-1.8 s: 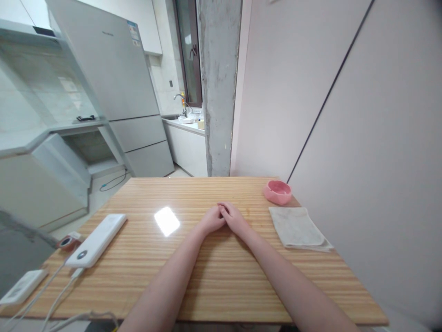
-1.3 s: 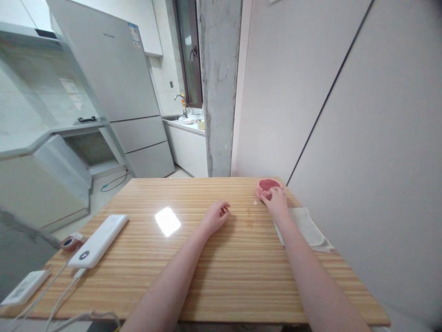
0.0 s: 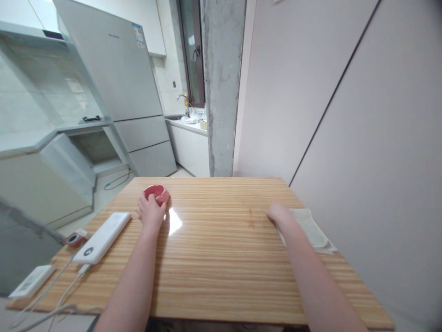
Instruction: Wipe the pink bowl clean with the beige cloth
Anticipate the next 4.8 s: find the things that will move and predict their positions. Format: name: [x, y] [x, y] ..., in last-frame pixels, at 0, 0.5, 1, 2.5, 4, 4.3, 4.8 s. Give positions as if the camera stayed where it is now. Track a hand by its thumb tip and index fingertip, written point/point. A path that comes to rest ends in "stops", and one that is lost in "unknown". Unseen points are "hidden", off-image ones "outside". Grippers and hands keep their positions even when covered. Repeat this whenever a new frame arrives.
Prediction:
pink bowl: [156, 195] [155, 196] [155, 196] [167, 189] [226, 205] [228, 200] [227, 206]
beige cloth: [305, 229] [240, 225] [154, 234] [138, 234] [163, 243] [214, 236] [240, 189]
left hand: [165, 200]/[157, 195] [225, 222]/[225, 203] [144, 220]/[137, 204] [177, 194]/[174, 194] [165, 228]/[159, 218] [215, 221]/[216, 211] [217, 199]/[215, 200]
right hand: [264, 208]/[262, 210] [233, 209]/[235, 208] [238, 202]/[237, 201] [233, 205]/[229, 202] [234, 198]/[230, 198] [219, 222]/[214, 214] [240, 201]/[233, 198]

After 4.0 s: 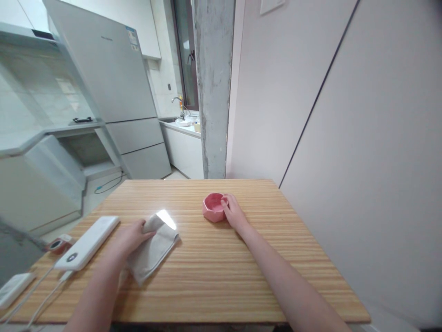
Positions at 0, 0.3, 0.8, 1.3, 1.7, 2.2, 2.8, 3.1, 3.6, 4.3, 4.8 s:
pink bowl: [215, 207] [216, 201] [216, 208] [217, 204] [208, 198] stops
beige cloth: [151, 247] [200, 237] [227, 191] [221, 204] [215, 205] [214, 207] [218, 203] [216, 205] [219, 202] [217, 207] [217, 206]
left hand: [154, 231]/[148, 222] [202, 222]/[205, 213] [207, 201]/[205, 202] [213, 199]/[212, 196] [206, 201]/[203, 187] [206, 200]/[203, 192] [208, 197]/[200, 189] [204, 196]/[199, 190] [210, 199]/[201, 190] [210, 200]/[205, 190] [208, 196]/[203, 191]
right hand: [223, 200]/[220, 200] [206, 223]/[202, 216] [229, 203]/[222, 199] [213, 216]/[214, 212] [212, 217]/[205, 212] [211, 218]/[207, 216] [212, 214]/[210, 215] [213, 216]/[209, 216] [213, 213]/[207, 213] [212, 217]/[210, 218] [215, 218]/[210, 216]

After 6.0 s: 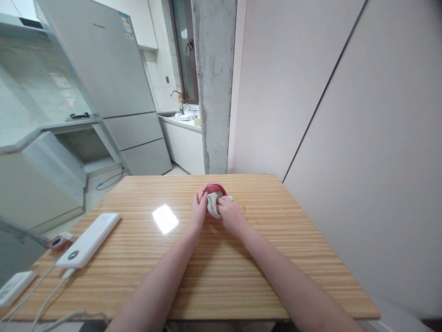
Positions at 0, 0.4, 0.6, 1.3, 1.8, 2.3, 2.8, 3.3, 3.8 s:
pink bowl: [213, 196] [217, 193] [211, 193] [212, 197] [210, 193] [218, 197] [223, 203] [220, 201] [219, 200]
beige cloth: [216, 204] [223, 202] [217, 204] [239, 188] [224, 196] [232, 192] [236, 192] [230, 194] [231, 195]
left hand: [209, 191]/[207, 189] [217, 195]/[198, 187] [210, 193]/[205, 187] [206, 194]/[207, 189] [207, 189]/[199, 184] [213, 193]/[212, 188] [220, 198]/[222, 195] [217, 193]/[220, 190] [217, 197]/[223, 191]
right hand: [219, 210]/[214, 211] [218, 208]/[214, 207] [217, 210]/[212, 209] [237, 198]/[233, 182] [223, 205]/[218, 192] [232, 199]/[228, 189] [237, 197]/[232, 191] [231, 199]/[226, 195] [231, 200]/[227, 198]

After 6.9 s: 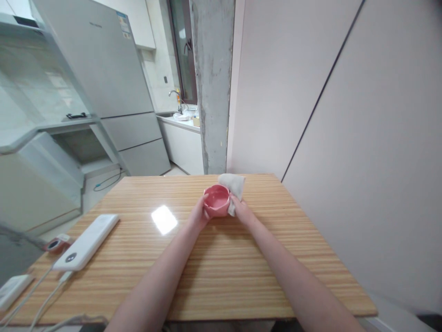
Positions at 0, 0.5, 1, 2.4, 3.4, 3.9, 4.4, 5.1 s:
pink bowl: [217, 201] [226, 203] [221, 201] hidden [218, 200] [220, 201] [217, 201] [208, 197]
beige cloth: [233, 189] [239, 187] [236, 187] [238, 185] [235, 192] [236, 196] [232, 194] [222, 210]

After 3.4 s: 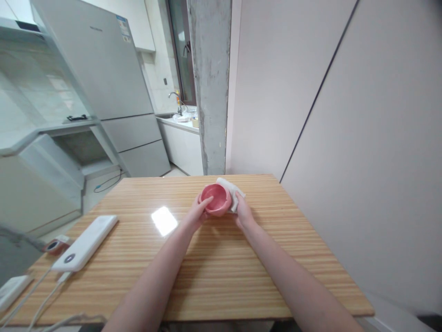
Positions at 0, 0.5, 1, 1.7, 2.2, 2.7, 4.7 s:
pink bowl: [215, 200] [217, 202] [214, 202] [206, 198] [200, 194] [216, 194] [261, 188]
beige cloth: [233, 193] [234, 196] [229, 194] [220, 211] [214, 213] [213, 222] [216, 210]
left hand: [212, 196]/[211, 191] [209, 196]/[209, 194] [205, 195]/[209, 194] [196, 193]/[197, 190] [188, 190]/[188, 187] unknown
right hand: [233, 191]/[226, 191] [229, 192]/[224, 191] [226, 192]/[222, 192] [221, 195]/[217, 196] [216, 198]/[212, 200] [214, 209]/[218, 198] unknown

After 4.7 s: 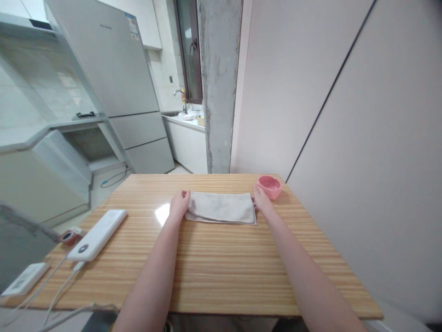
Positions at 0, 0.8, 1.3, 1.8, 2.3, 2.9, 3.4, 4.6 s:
beige cloth: [221, 207] [219, 204] [219, 205] [219, 205] [218, 205] [214, 201] [219, 202] [284, 224]
left hand: [190, 191]/[189, 194] [194, 197]/[192, 202] [190, 196]/[190, 198] [188, 205]/[188, 199] [200, 200]/[197, 196] [184, 190]/[184, 189] [231, 214]/[233, 210] [223, 213]/[227, 211]

